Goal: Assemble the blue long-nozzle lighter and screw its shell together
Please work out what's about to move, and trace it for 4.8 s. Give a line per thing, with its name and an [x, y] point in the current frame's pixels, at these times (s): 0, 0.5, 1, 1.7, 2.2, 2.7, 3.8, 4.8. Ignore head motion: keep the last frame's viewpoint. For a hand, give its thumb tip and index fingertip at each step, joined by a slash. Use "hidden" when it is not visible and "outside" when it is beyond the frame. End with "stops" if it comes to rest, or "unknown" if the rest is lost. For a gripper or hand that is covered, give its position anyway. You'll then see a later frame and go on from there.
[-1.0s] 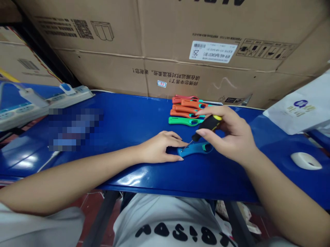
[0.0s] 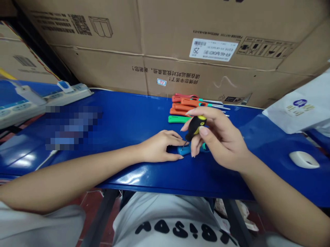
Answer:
black and yellow screwdriver: [194, 128] [201, 122] [209, 128] [204, 128] [216, 123] hidden [193, 145] [193, 145]
left hand: [183, 159]/[190, 152] [183, 159]/[192, 147] [182, 158]/[191, 146] [178, 153]/[182, 143] [174, 146]/[176, 148] [172, 146]/[172, 145] [175, 152]/[168, 152] [177, 152]/[169, 149]
right hand: [197, 133]/[189, 116] [201, 125]/[198, 104] [201, 130]/[202, 109] [203, 129]/[200, 111] [215, 121]/[215, 104] unknown

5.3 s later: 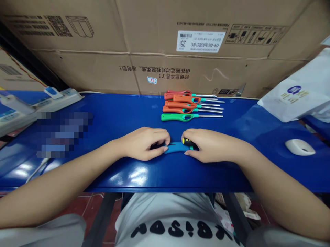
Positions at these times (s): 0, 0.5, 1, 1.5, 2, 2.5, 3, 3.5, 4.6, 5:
black and yellow screwdriver: [187, 141] [187, 142] [187, 142] [191, 141] [207, 117] [200, 119] [193, 125] [192, 126] [193, 123] [194, 126]
blue long-nozzle lighter: [183, 147] [183, 147] [183, 147] [184, 146] [193, 147] stops
left hand: [165, 149]/[166, 148] [165, 147]/[167, 148] [169, 147]/[171, 143] [167, 155]/[177, 142] [174, 158]/[179, 148] [173, 157]/[176, 150] [174, 158]/[177, 148] [174, 158]/[177, 149] [177, 160]/[179, 147] [177, 160]/[180, 147]
right hand: [187, 153]/[188, 148] [186, 153]/[189, 148] [186, 154]/[188, 148] [187, 152]/[188, 146] [201, 113]/[195, 106] [201, 117]/[195, 107] [192, 128]/[189, 117] [188, 131]/[190, 107] [189, 124]/[187, 104] [195, 127]/[187, 108]

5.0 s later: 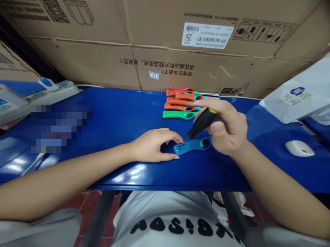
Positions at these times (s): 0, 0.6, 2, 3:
left hand: [178, 159]/[182, 145] [179, 159]/[182, 145] [179, 160]/[194, 145] [180, 161]/[194, 147]
right hand: [202, 125]/[194, 104] [202, 128]/[192, 108] [197, 128]/[190, 111] [192, 130]/[191, 110]

